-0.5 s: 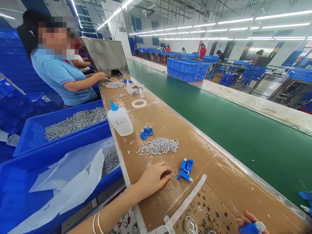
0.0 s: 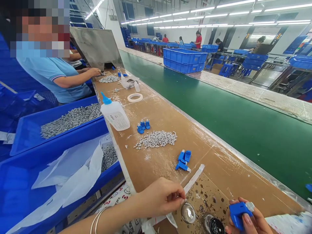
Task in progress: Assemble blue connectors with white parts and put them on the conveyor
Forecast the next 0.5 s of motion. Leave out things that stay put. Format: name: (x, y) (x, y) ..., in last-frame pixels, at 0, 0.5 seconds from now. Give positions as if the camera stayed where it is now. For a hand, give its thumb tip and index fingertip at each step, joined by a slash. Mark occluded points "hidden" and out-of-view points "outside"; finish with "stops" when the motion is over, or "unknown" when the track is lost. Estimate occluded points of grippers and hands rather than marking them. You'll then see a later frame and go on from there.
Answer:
left hand: (180, 203)/(182, 206) (181, 207)/(184, 213)

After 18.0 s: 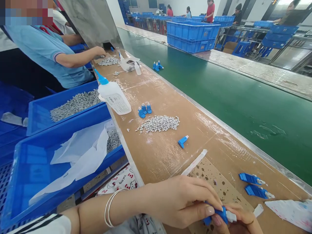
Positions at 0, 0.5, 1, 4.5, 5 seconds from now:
blue connector with white tip: (218, 215) hidden hidden (264, 207) (264, 207)
blue connector with white tip: (183, 141) (183, 141) (183, 141) (221, 217) (220, 215)
left hand: (214, 216)/(228, 217) (159, 133)/(164, 131) (166, 130)/(168, 132) (220, 205)/(224, 214) (218, 217)/(229, 210)

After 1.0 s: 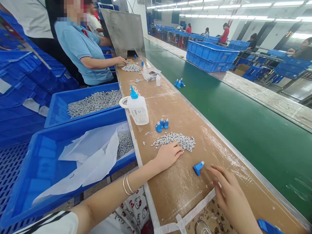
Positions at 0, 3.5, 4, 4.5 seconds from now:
blue connector with white tip: (198, 168) outside outside outside
left hand: (181, 152)/(181, 154) outside outside outside

